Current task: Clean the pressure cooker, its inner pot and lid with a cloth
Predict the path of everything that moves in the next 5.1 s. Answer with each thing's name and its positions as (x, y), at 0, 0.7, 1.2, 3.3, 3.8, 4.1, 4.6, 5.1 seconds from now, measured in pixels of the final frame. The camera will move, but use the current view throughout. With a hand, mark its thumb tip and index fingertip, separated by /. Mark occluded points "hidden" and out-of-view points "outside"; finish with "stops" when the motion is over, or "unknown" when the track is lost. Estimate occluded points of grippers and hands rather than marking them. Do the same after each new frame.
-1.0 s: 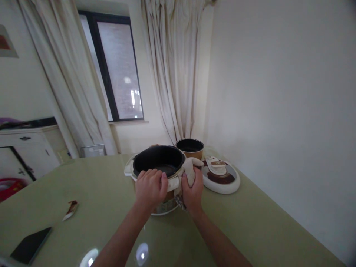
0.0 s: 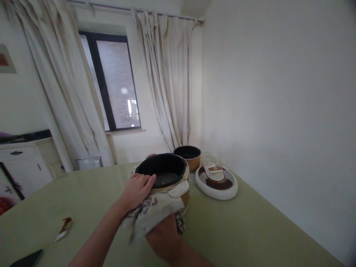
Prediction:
beige patterned cloth: (154, 213) (189, 186) (189, 187) (225, 215) (211, 202) (194, 186) (195, 187) (192, 203)
left hand: (155, 175)/(154, 187) (155, 178)/(156, 188) (153, 179)/(156, 185) (212, 223)/(217, 208) (193, 233)/(201, 218) (162, 195)/(154, 183) (167, 190)/(158, 189) (171, 189)/(164, 180)
right hand: (142, 223)/(135, 214) (185, 178)/(182, 172) (184, 177)/(183, 174) (239, 197)/(208, 192) (211, 189)/(208, 186) (194, 175)/(196, 172) (195, 177)/(196, 173) (191, 189)/(196, 183)

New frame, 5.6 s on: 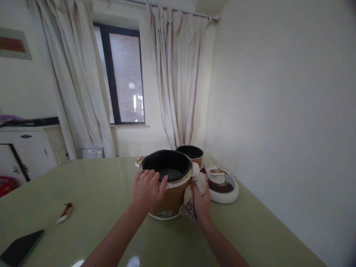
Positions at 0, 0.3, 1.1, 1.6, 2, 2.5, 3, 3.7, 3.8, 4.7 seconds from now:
beige patterned cloth: (192, 195) (182, 195) (182, 200) (187, 195) (173, 204) (182, 178) (171, 179) (174, 177) (178, 175) (198, 169)
left hand: (165, 177)/(158, 184) (161, 179)/(155, 184) (154, 170)/(152, 180) (155, 169)/(154, 180) stops
right hand: (193, 184)/(197, 180) (177, 201)/(184, 186) (179, 200)/(186, 188) (181, 199)/(187, 187) (170, 207)/(174, 194) (181, 181)/(184, 171) (168, 187)/(166, 172) (169, 182)/(164, 166) (174, 181)/(168, 167) (194, 167)/(190, 159)

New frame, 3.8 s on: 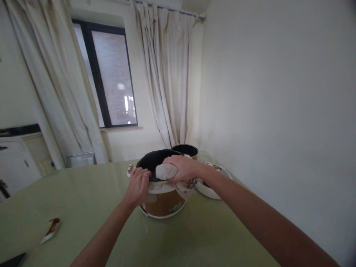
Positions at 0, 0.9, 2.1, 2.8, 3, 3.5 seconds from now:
beige patterned cloth: (173, 176) (193, 168) (178, 201) (162, 209) (165, 209) (187, 184)
right hand: (169, 183)/(162, 169) (189, 166)/(185, 159) (175, 201)/(177, 190) (167, 214)/(163, 195) (167, 216)/(160, 200) (188, 182)/(190, 172)

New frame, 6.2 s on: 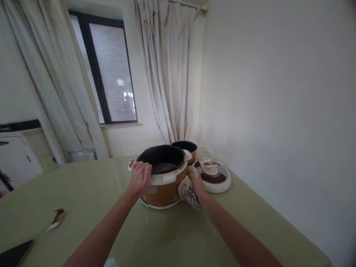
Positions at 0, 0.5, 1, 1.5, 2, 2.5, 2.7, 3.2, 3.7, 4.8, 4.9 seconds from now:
beige patterned cloth: (189, 188) (162, 199) (166, 196) (172, 194) (177, 187) (184, 177) (181, 187) (173, 191) (182, 190) (185, 178) (183, 181)
left hand: (149, 164)/(151, 175) (153, 165)/(154, 175) (151, 165)/(152, 173) (154, 166)/(152, 176) (155, 165)/(150, 173) (154, 163)/(149, 172) (155, 163)/(149, 171) (154, 162)/(149, 171) (154, 162)/(149, 171) (157, 163)/(150, 173) (157, 166)/(150, 174)
right hand: (189, 174)/(188, 175) (163, 205)/(162, 190) (163, 201)/(168, 187) (170, 198)/(175, 182) (176, 189)/(179, 179) (184, 173)/(189, 164) (182, 178)/(186, 171) (173, 191)/(175, 180) (185, 174)/(186, 170) (187, 166)/(188, 166) unknown

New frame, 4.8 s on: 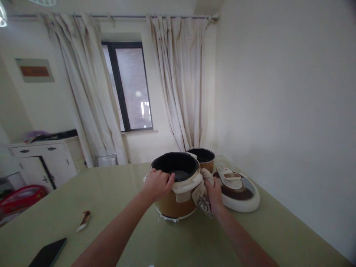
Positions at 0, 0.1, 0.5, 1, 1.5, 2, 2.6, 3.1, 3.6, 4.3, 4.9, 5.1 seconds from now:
beige patterned cloth: (203, 192) (201, 195) (191, 207) (176, 203) (175, 209) (177, 213) (176, 209) (175, 209) (177, 211) (183, 218) (190, 212) (189, 213)

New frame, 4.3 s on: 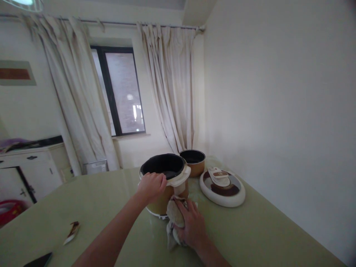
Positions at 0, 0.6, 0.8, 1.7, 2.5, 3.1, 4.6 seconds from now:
gold pressure cooker body: (164, 186) (165, 189) (164, 190) (157, 189) stops
beige patterned cloth: (176, 218) (183, 212) (181, 213) (173, 216) (174, 193) (164, 189) (172, 206)
left hand: (165, 177)/(161, 184) (161, 178)/(158, 187) (164, 177)/(161, 185) (151, 177)/(155, 185) (147, 178)/(149, 186) (144, 180)/(145, 185) (145, 180)/(145, 186)
right hand: (179, 221)/(177, 197) (186, 203)/(190, 194) unknown

